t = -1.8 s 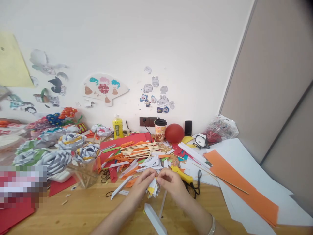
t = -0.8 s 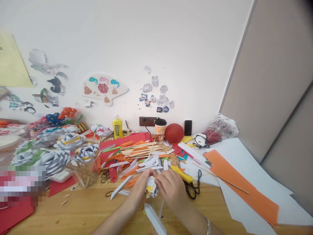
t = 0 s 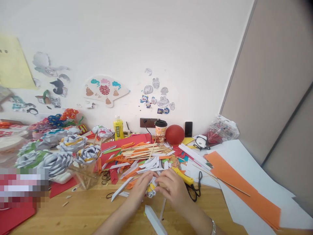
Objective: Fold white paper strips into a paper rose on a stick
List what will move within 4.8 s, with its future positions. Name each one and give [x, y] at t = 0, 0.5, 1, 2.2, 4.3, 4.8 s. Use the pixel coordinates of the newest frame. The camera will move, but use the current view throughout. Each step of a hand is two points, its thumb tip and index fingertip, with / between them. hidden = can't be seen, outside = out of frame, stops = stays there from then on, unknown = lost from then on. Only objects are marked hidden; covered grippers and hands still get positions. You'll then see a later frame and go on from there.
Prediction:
left hand: [153, 174]/[157, 180] [154, 175]/[158, 182] [152, 176]/[158, 181] [152, 177]/[157, 176] [150, 201]/[158, 188] unknown
right hand: [156, 186]/[155, 184] [159, 183]/[156, 188] [154, 190]/[153, 184] [159, 183]/[154, 184] [159, 182]/[156, 183] [160, 180]/[157, 184]

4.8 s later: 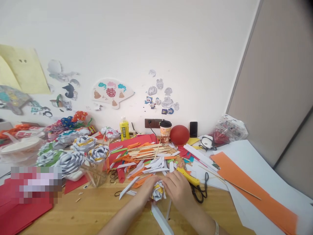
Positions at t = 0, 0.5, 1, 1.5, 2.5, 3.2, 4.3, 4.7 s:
white and yellow paper rose: [157, 190] [159, 184] [161, 187] [159, 191] [161, 190] [162, 185] [160, 193] [159, 193]
right hand: [165, 180]/[163, 183] [168, 176]/[165, 178] [166, 179]/[164, 182] [165, 181]/[162, 180] [165, 180]/[162, 180] [169, 174]/[166, 178] [164, 182]/[162, 182] [163, 180]/[164, 183]

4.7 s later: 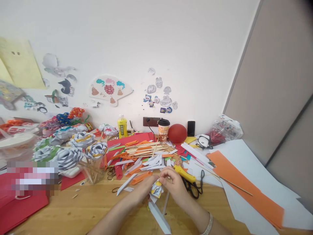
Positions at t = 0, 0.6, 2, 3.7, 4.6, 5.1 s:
left hand: [158, 179]/[161, 186] [158, 183]/[163, 185] [161, 177]/[163, 182] [160, 179]/[161, 184] [159, 172]/[165, 175] [160, 171]/[164, 184]

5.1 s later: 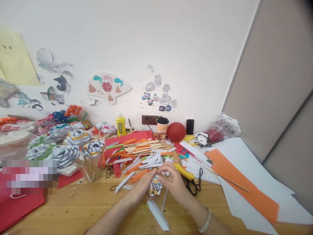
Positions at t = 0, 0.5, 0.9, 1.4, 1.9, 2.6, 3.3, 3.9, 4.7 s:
white and yellow paper rose: [156, 185] [157, 173] [158, 171] [157, 169] stops
right hand: [159, 177]/[158, 175] [163, 172]/[162, 171] [163, 171]/[163, 174] [162, 173]/[161, 172] [164, 172]/[162, 173] [164, 171]/[160, 172] [163, 172]/[162, 172] [164, 175]/[160, 177] [165, 168]/[161, 169]

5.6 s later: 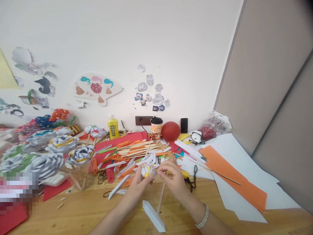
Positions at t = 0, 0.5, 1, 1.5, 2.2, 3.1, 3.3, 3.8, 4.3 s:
white and yellow paper rose: [149, 170] [150, 172] [149, 173] [150, 173] [150, 174] [151, 174] [151, 175] [152, 176] [152, 177]
left hand: [154, 173]/[153, 168] [155, 175]/[154, 168] [154, 174]/[153, 166] [156, 176]/[154, 167] [155, 176]/[154, 167] [156, 178]/[156, 170] [156, 178]/[156, 169] [157, 182]/[157, 169] [156, 185]/[157, 173]

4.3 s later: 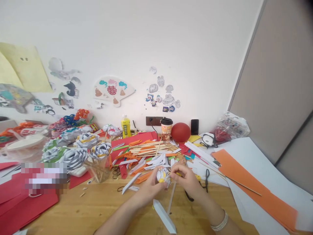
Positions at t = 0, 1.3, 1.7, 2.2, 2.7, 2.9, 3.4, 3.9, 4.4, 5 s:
left hand: [166, 184]/[168, 173] [165, 182]/[167, 169] [166, 179]/[167, 172] [166, 181]/[166, 169] [167, 181]/[166, 167] [166, 187]/[165, 169] [160, 179]/[166, 164] [159, 179]/[167, 165] [163, 182]/[170, 168] [164, 181]/[172, 170]
right hand: [170, 173]/[171, 177] [170, 176]/[168, 179] [170, 179]/[167, 180] [169, 178]/[168, 181] [171, 185]/[165, 182] [175, 184]/[169, 179] [175, 181]/[169, 180] [173, 183]/[169, 182] [175, 184]/[172, 182] [172, 182]/[173, 184]

